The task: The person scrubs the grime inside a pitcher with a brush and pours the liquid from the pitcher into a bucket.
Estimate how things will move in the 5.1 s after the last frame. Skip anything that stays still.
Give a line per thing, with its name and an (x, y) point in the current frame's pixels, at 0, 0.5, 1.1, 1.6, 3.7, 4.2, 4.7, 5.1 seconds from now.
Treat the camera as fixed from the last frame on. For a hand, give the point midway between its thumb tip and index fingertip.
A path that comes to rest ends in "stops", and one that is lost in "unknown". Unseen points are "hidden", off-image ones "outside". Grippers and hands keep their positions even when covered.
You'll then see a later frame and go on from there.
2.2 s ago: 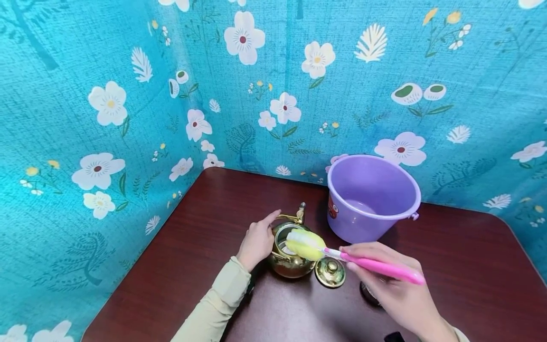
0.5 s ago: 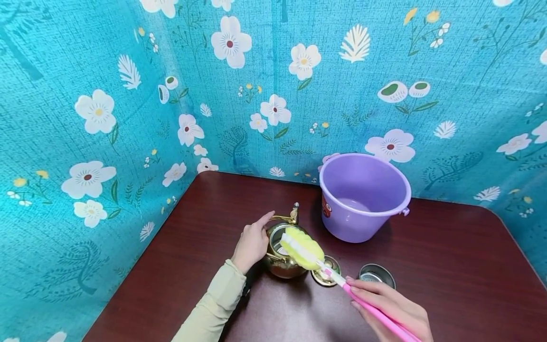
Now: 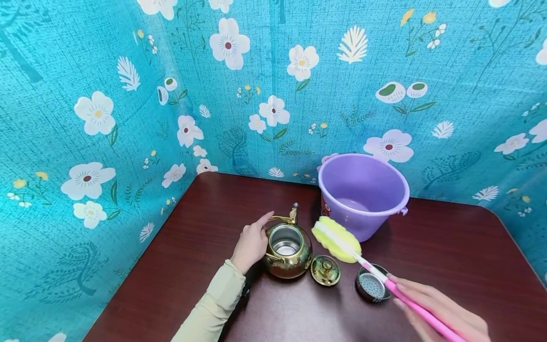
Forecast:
yellow sponge brush with pink handle: (374, 272) (413, 279) (436, 291) (443, 292) (437, 297) stops
right hand: (396, 297) (431, 302) (453, 309) (463, 321) (439, 331) unknown

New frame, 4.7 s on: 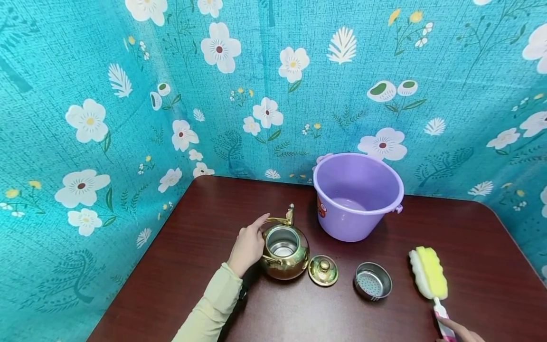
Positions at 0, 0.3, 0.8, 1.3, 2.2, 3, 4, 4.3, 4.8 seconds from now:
left hand: (269, 222) (269, 222) (269, 222) (268, 222) (268, 221) (268, 222) (266, 219) (262, 226) (263, 238)

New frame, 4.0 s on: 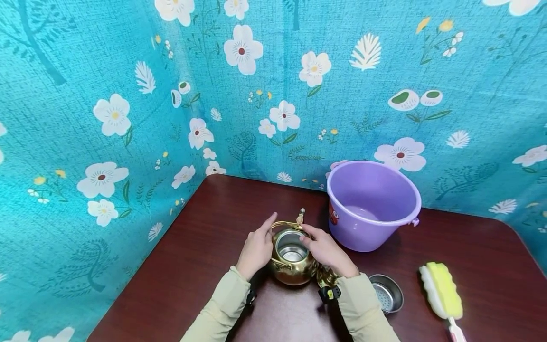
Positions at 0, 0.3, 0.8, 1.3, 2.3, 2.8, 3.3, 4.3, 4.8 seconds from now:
gold metal teapot (pitcher): (292, 256) (291, 256) (286, 254) (285, 253) (285, 252) (285, 252) (282, 250) (284, 247) (292, 239)
left hand: (278, 223) (273, 229) (273, 241) (271, 239) (270, 239) (269, 237) (266, 235) (267, 234) (275, 223)
right hand: (304, 231) (305, 232) (303, 233) (303, 235) (304, 236) (303, 234) (301, 233) (305, 228) (315, 221)

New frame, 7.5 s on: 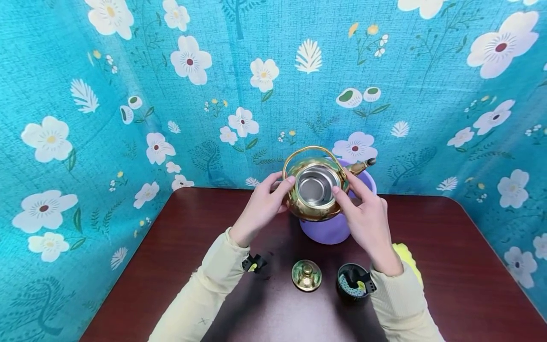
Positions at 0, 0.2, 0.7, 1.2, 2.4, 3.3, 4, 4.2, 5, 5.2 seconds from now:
gold metal teapot (pitcher): (316, 191) (320, 189) (326, 184) (329, 182) (332, 181) (333, 176) (333, 173) stops
left hand: (297, 175) (301, 173) (307, 170) (310, 170) (314, 170) (314, 174) stops
right hand: (342, 178) (347, 176) (354, 173) (356, 174) (358, 174) (360, 175) stops

